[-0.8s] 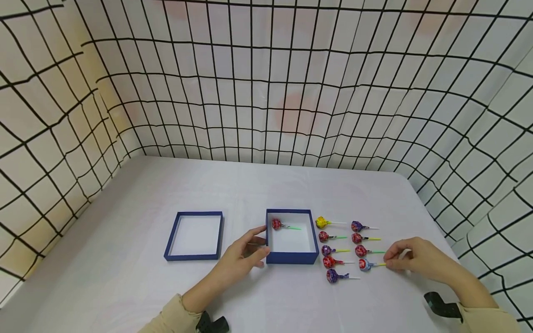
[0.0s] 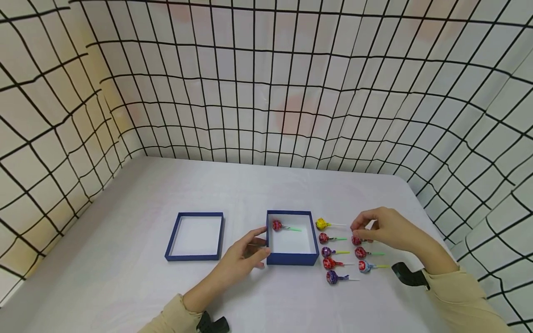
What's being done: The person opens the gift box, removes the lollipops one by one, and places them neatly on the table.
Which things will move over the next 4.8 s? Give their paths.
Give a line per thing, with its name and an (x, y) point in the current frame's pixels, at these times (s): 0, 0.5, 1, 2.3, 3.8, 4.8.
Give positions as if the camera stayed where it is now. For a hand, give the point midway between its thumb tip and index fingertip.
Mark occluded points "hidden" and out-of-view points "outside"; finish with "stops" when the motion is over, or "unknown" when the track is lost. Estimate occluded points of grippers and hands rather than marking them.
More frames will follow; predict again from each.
red lollipop with green stick: (282, 227) (282, 227) (282, 227) (282, 229) (280, 227) (316, 220)
right hand: (354, 234) (313, 222) (298, 224) (299, 238) (301, 229) (335, 228)

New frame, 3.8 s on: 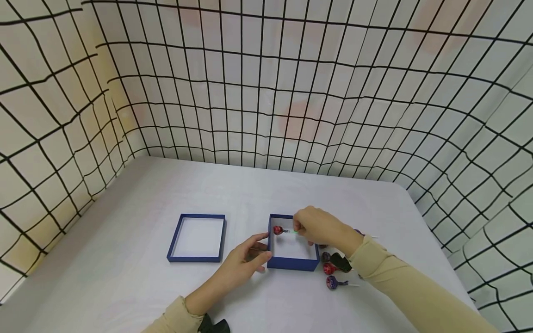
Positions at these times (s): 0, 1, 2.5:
red lollipop with green stick: (282, 230) (318, 225) (373, 280)
right hand: (302, 234) (337, 233) (390, 283)

